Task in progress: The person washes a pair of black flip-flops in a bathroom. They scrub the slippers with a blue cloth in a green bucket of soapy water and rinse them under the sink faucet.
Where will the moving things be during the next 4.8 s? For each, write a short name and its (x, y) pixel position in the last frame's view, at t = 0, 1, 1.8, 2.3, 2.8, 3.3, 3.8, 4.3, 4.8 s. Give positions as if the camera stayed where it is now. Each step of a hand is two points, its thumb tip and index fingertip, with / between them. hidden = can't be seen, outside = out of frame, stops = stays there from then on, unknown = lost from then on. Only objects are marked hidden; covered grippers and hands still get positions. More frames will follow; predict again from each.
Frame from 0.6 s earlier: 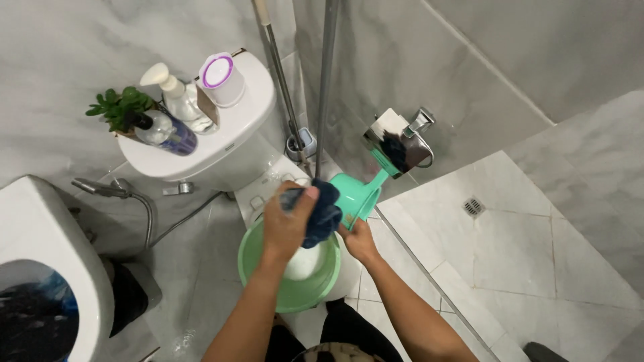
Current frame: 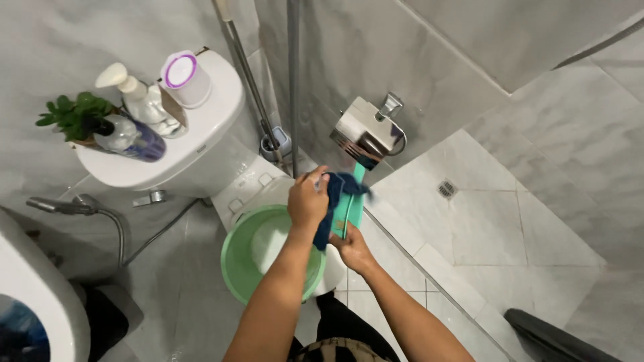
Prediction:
dark blue cloth: (337, 201) (334, 203) (339, 201) (329, 203) (261, 225) (305, 214) (294, 232) (274, 193) (269, 196)
teal plastic water dipper: (348, 205) (356, 200) (352, 195) (347, 195) (321, 212) (332, 223) (334, 208) (316, 199) (324, 208)
left hand: (328, 178)/(327, 171) (340, 190)/(337, 187) (343, 216)/(342, 214) (331, 222)/(329, 220) (256, 223)/(257, 215) (313, 185)/(303, 182) (338, 193)/(319, 196) (260, 195)/(261, 191) (254, 171)/(258, 172)
right hand: (328, 238)/(324, 230) (335, 233)/(336, 224) (343, 235)/(338, 228) (330, 234)/(331, 221) (332, 206)/(333, 214) (347, 205)/(340, 212) (341, 202)/(332, 206) (351, 182)/(329, 184) (346, 190)/(344, 194)

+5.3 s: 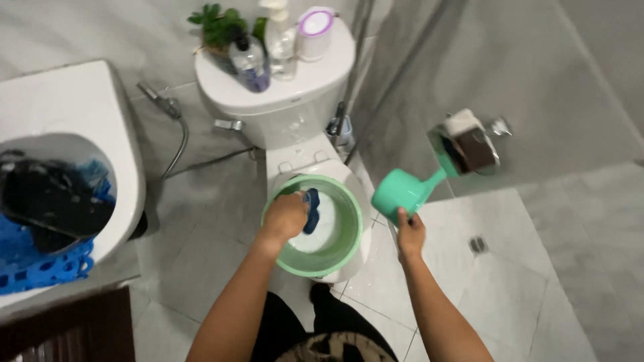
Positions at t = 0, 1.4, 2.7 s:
dark blue cloth: (312, 210) hidden (259, 238)
teal plastic water dipper: (401, 193) (411, 184) (411, 184)
light green plastic basin: (313, 226) (295, 239) (223, 265)
left hand: (307, 202)/(302, 200) (285, 236)/(294, 209) (244, 256)/(242, 218)
right hand: (400, 210)/(401, 212) (329, 247)/(329, 239) (277, 258)/(281, 256)

